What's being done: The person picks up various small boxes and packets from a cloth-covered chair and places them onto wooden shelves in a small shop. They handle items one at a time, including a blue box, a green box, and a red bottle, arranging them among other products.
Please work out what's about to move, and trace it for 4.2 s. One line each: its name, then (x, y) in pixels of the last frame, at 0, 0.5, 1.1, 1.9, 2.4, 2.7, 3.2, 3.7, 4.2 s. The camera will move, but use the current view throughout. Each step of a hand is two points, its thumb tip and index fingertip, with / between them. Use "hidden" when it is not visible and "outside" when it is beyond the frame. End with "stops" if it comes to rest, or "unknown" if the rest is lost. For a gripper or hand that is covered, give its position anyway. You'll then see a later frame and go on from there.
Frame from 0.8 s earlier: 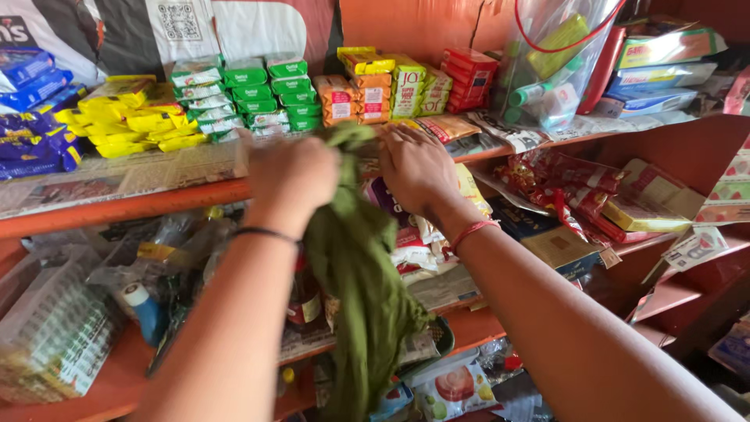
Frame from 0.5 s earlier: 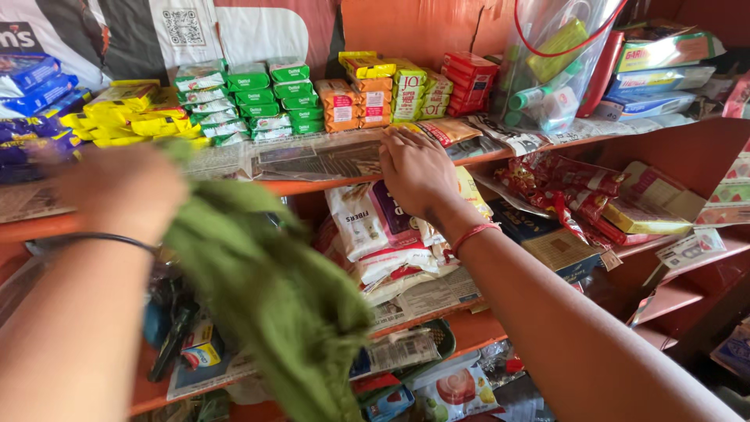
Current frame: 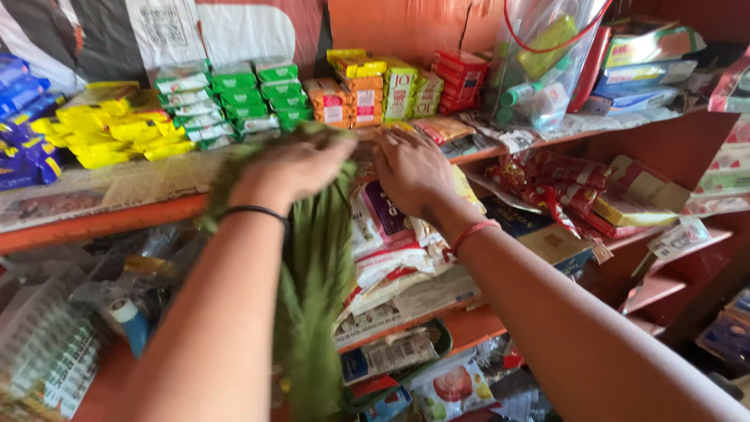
green cloth: (314, 264) (197, 277) (116, 285) (276, 243) (298, 198) (309, 213) (298, 209) (299, 210) (267, 212)
left hand: (348, 143)/(322, 140) (166, 170)/(160, 147) (58, 180)/(73, 178) (222, 96)/(222, 64) (300, 47)/(264, 42) (310, 69)/(321, 50) (276, 75)/(272, 76) (257, 50)/(254, 22) (211, 97)/(198, 59)
right hand: (378, 150)/(382, 136) (377, 149)/(380, 134) (376, 149)/(377, 133) (347, 139)/(355, 102) (327, 151)/(333, 108) (324, 150)/(330, 116) (322, 150)/(325, 127) (325, 132)/(330, 96) (278, 80)/(286, 57)

